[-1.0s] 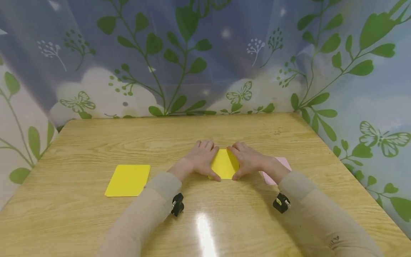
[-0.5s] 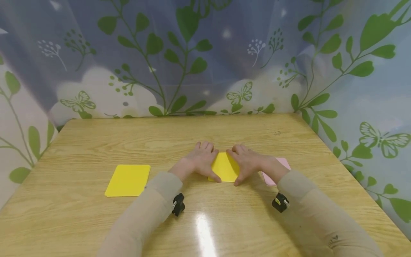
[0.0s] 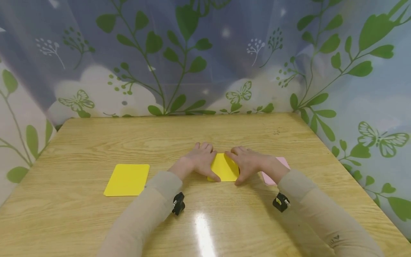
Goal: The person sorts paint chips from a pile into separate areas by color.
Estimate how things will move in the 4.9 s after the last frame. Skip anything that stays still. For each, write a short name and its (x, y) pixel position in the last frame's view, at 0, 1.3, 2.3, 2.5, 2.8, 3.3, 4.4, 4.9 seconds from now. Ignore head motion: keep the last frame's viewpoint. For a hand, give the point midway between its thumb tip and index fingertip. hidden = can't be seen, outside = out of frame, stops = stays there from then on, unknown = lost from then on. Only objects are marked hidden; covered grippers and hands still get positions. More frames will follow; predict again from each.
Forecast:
yellow square paint chip: (223, 167) (225, 169) (224, 167) (223, 164) (217, 162) (197, 167) (140, 173) (128, 176)
left hand: (218, 163) (216, 168) (217, 166) (217, 163) (211, 161) (192, 166) (137, 173) (126, 174)
right hand: (228, 165) (228, 166) (228, 165) (227, 162) (221, 160) (204, 163) (152, 169) (140, 174)

